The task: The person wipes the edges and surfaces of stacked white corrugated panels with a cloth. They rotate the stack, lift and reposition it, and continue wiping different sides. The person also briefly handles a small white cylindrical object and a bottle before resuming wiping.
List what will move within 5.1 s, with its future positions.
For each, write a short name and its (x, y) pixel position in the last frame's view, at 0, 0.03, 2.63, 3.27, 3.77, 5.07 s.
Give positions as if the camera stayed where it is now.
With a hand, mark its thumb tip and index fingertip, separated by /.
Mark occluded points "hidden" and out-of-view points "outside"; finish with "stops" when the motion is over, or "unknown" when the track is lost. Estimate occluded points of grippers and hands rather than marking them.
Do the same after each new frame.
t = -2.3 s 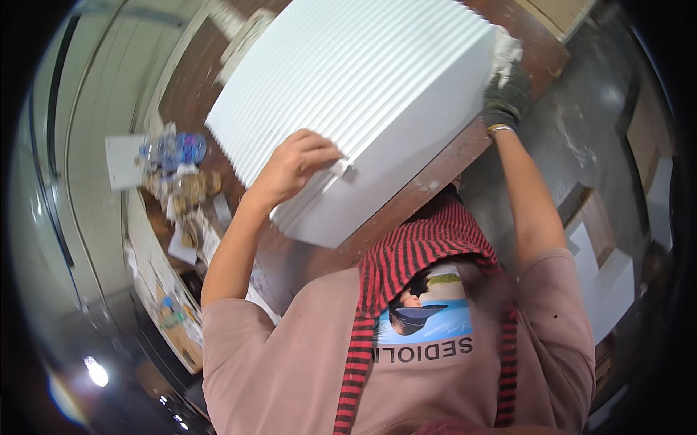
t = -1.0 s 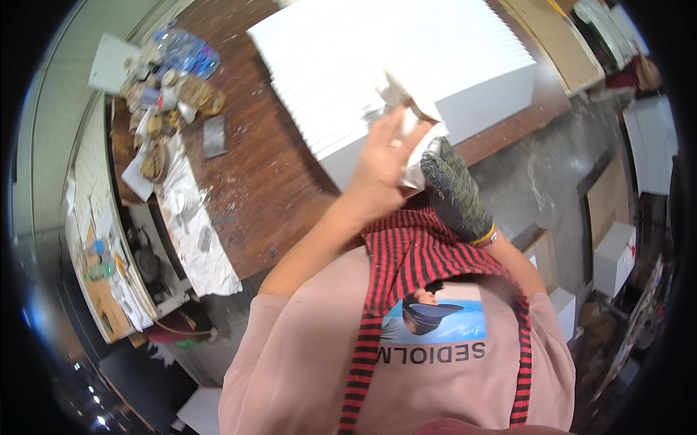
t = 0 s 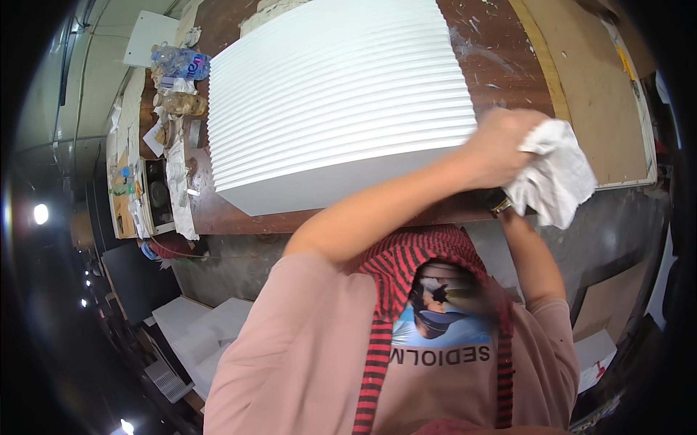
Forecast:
white corrugated panel stack: (338, 109) (337, 108) (340, 94) stops
off-white wiping cloth: (555, 174) (551, 159) (166, 105) (166, 105) (166, 105) (332, 45)
left hand: (533, 149)/(548, 127) (522, 136)/(532, 111) unknown
right hand: (447, 180)/(463, 135) (445, 181)/(462, 135) (451, 170)/(467, 125) (456, 168)/(477, 131) (456, 171)/(478, 132) (455, 179)/(475, 138)

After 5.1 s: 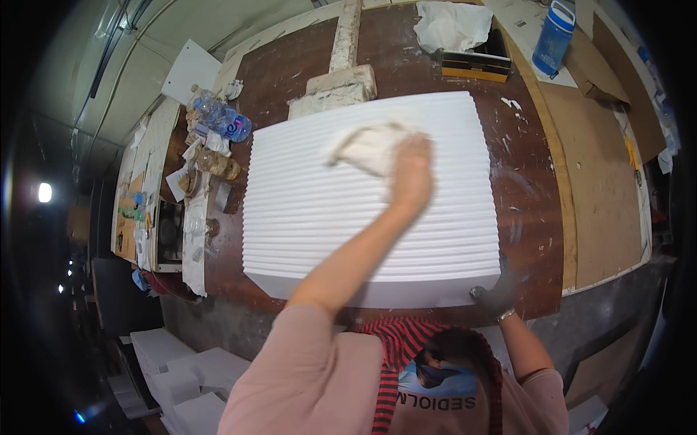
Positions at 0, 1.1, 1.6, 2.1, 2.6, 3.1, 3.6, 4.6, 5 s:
off-white wiping cloth: (376, 148) (473, 102) (320, 116) (301, 119) (402, 110) (422, 141) (431, 171) (527, 196) (236, 200)
left hand: (418, 161)/(425, 140) (485, 119)/(493, 107) (318, 134)/(321, 121) (287, 141)/(288, 131) (422, 131)/(425, 116) (405, 152)/(406, 132) (412, 180)/(422, 169) (514, 193)/(528, 189) (237, 194)/(237, 185)
right hand: (468, 289)/(490, 251) (462, 298)/(488, 258) (463, 294)/(488, 257) (471, 303)/(497, 265) (467, 302)/(491, 263) (465, 292)/(488, 257) (466, 290)/(488, 255) (466, 287)/(488, 249) (502, 258)/(507, 226)

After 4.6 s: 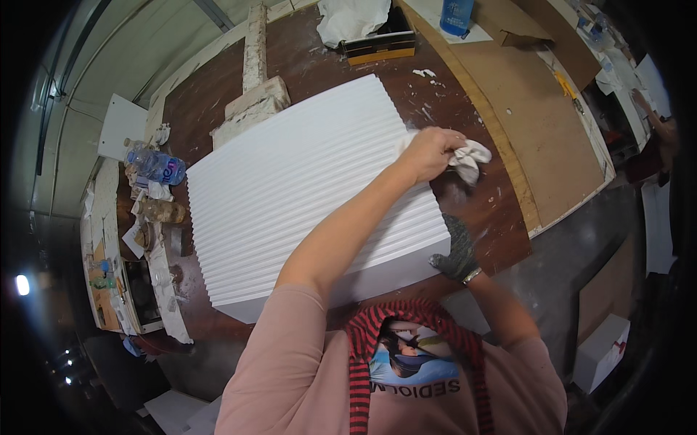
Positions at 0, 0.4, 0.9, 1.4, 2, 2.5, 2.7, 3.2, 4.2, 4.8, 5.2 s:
off-white wiping cloth: (463, 156) (186, 240) (202, 258) (182, 212) (215, 171) (265, 239) (281, 249) (282, 227) (306, 241) (298, 239) (202, 218)
gray rectangular scraper: (174, 239) (174, 239) (174, 239) (174, 239) (174, 239) (174, 239) (174, 239) (174, 239) (194, 194) stops
left hand: (443, 156)/(457, 148) (187, 235)/(185, 226) (195, 245)/(199, 239) (179, 200)/(180, 193) (200, 178)/(202, 169) (241, 244)/(238, 229) (254, 273)/(254, 260) (202, 252)/(193, 241) (205, 194)/(194, 190) (275, 283)/(276, 251) (189, 236)/(184, 222)
right hand: (426, 260)/(437, 218) (451, 222)/(448, 190) (419, 163)/(430, 139) (428, 165)/(439, 137) (423, 160)/(439, 133) (410, 150)/(425, 125) (409, 149)/(421, 125) (349, 228)/(347, 202) (340, 244)/(348, 222) (338, 245)/(341, 222) (344, 240)/(342, 218)

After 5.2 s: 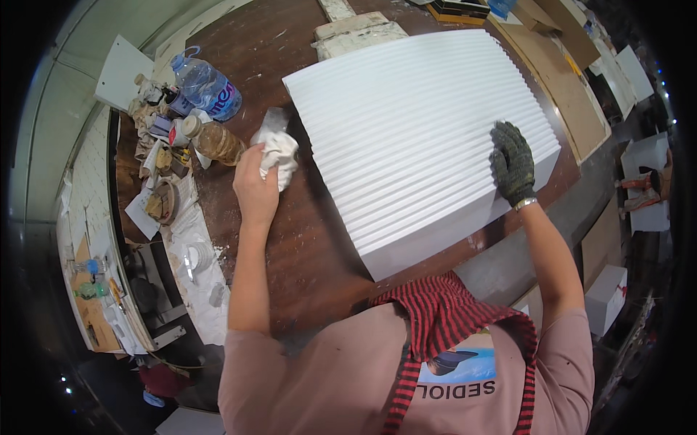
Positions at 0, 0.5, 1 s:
off-white wiping cloth: (278, 156) (307, 189) (324, 205)
left hand: (286, 165)/(281, 143) (323, 208)/(325, 184) (312, 234)/(324, 212)

